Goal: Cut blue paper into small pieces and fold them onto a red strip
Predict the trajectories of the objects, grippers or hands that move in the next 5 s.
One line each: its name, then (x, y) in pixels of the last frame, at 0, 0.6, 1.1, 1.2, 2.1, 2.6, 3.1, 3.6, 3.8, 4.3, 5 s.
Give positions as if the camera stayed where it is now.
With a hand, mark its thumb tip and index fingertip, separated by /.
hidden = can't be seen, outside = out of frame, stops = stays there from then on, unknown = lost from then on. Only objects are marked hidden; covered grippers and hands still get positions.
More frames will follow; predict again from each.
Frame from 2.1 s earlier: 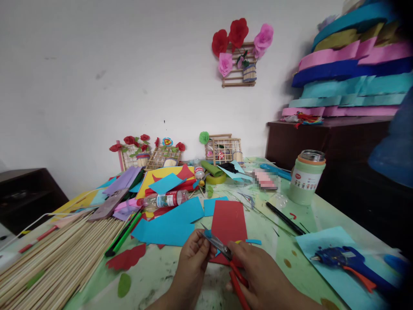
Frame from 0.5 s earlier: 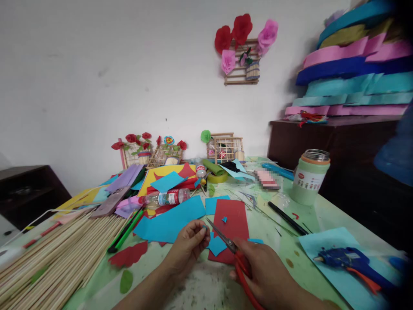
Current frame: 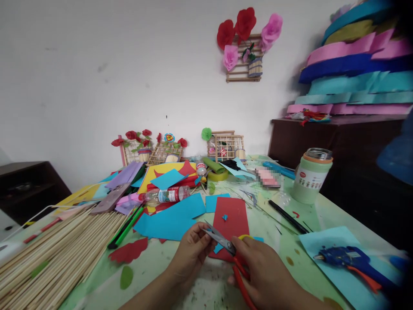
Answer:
red and yellow handled scissors: (236, 255) (236, 256) (237, 255) (237, 256) (238, 251) (239, 250) (239, 251) (238, 251) (238, 252) (239, 246) (238, 247)
right hand: (230, 276)/(229, 253) (234, 270)/(229, 256) (233, 272)/(231, 261) (234, 270)/(232, 262) (232, 273)/(233, 249) (235, 271)/(232, 246) (234, 271)/(232, 247) (232, 271)/(232, 248) (232, 271)/(233, 250) (232, 264)/(234, 242) (234, 267)/(232, 243)

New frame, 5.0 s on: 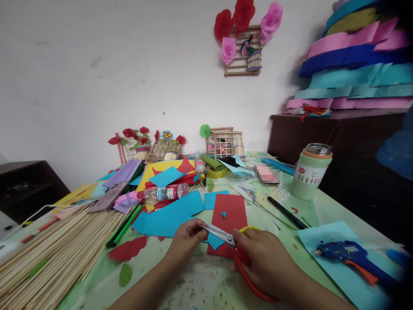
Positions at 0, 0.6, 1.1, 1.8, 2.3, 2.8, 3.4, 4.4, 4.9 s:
left hand: (210, 229)/(206, 229) (210, 232)/(206, 232) (206, 225)/(203, 223) (205, 223)/(202, 221) (205, 222)/(202, 218) (205, 222)/(199, 221) (203, 221)/(202, 218) (207, 224)/(204, 224) (208, 225)/(204, 224)
right hand: (232, 263)/(231, 239) (236, 258)/(232, 239) (238, 249)/(237, 237) (234, 251)/(237, 244) (233, 250)/(238, 241) (233, 250)/(238, 244) (232, 261)/(232, 242) (235, 258)/(232, 240) (231, 262)/(231, 241)

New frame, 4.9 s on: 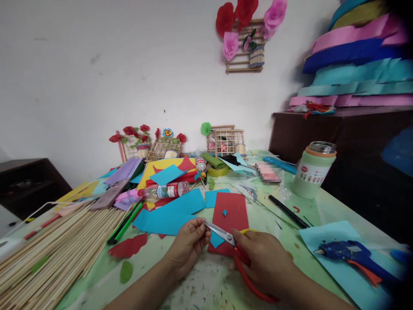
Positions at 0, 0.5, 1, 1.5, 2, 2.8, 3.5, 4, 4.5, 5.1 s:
red and yellow handled scissors: (236, 242) (236, 242) (236, 241) (236, 242) (237, 240) (248, 227) (248, 226) (247, 226) (247, 228) (248, 222)
tiny blue paper piece: (206, 223) (206, 224) (206, 224) (206, 224) (209, 225) (178, 230) hidden hidden (154, 256) (154, 256)
left hand: (209, 224)/(204, 223) (208, 224)/(204, 223) (208, 223)/(205, 223) (208, 224)/(205, 224) (208, 222)/(206, 222) (177, 227)/(179, 230) (230, 271)/(235, 250) (175, 237)/(183, 233) (166, 225)/(167, 230) (215, 196)/(212, 191)
right hand: (232, 261)/(232, 240) (234, 257)/(231, 239) (231, 262)/(231, 237) (234, 258)/(230, 235) (236, 253)/(233, 236) (246, 234)/(246, 223) (248, 232)/(246, 223) (247, 234)/(244, 227) (247, 232)/(247, 229) (255, 228)/(251, 213)

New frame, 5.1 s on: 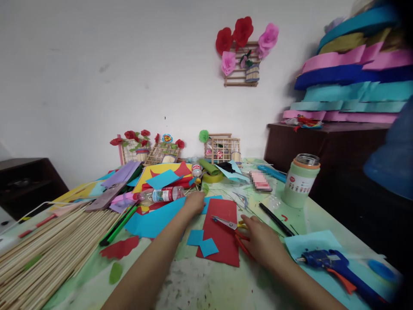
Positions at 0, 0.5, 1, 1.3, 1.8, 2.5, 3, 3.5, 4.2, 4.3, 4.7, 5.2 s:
rectangular blue paper sheet: (210, 203) (202, 189) (210, 274) (205, 273) (204, 260) (211, 255) (212, 259) (210, 258) stops
left hand: (207, 202)/(206, 197) (194, 187)/(195, 186) (203, 263)/(200, 258) (199, 261)/(200, 254) (198, 248)/(197, 242) (202, 273)/(204, 274) (203, 265)/(198, 272) (201, 252)/(196, 261) (201, 251)/(197, 258) stops
right hand: (242, 234)/(240, 220) (243, 235)/(240, 227) (218, 307)/(214, 268) (221, 290)/(219, 288) (221, 277)/(206, 268) (217, 262)/(220, 268) (218, 255)/(227, 266) (220, 249)/(225, 255) (218, 241)/(227, 245) stops

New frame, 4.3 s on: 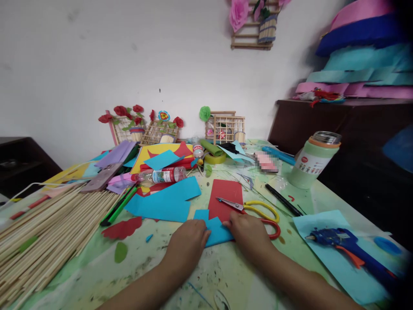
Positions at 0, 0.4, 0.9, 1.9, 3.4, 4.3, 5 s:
rectangular blue paper sheet: (217, 234) (218, 235) (218, 235) (223, 234) (217, 229) (226, 212) (213, 229)
left hand: (208, 231)/(205, 236) (207, 231)/(204, 235) (207, 232)/(205, 236) (216, 254)/(225, 239) (207, 240)/(207, 244) (198, 220)/(199, 223) (213, 233)/(215, 241)
right hand: (225, 221)/(234, 225) (226, 222)/(235, 225) (227, 223)/(235, 225) (227, 219)/(231, 218) (234, 232)/(229, 231) (246, 216)/(235, 210) (230, 233)/(232, 241)

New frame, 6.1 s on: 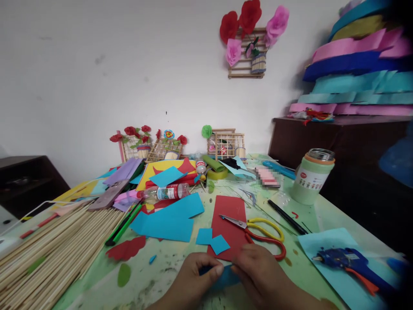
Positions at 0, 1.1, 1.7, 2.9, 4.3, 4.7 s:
rectangular blue paper sheet: (225, 275) (229, 241) (226, 242) (217, 240) (200, 229) (199, 229)
left hand: (223, 268)/(221, 268) (208, 241)/(215, 239) (215, 242)/(219, 245) (217, 240)/(215, 250) (210, 227)/(204, 231) (209, 230)/(202, 233)
right hand: (235, 265)/(237, 278) (244, 228)/(246, 242) (244, 231)/(245, 244) (234, 249)/(229, 233) (255, 233)/(247, 222) (260, 237)/(249, 221)

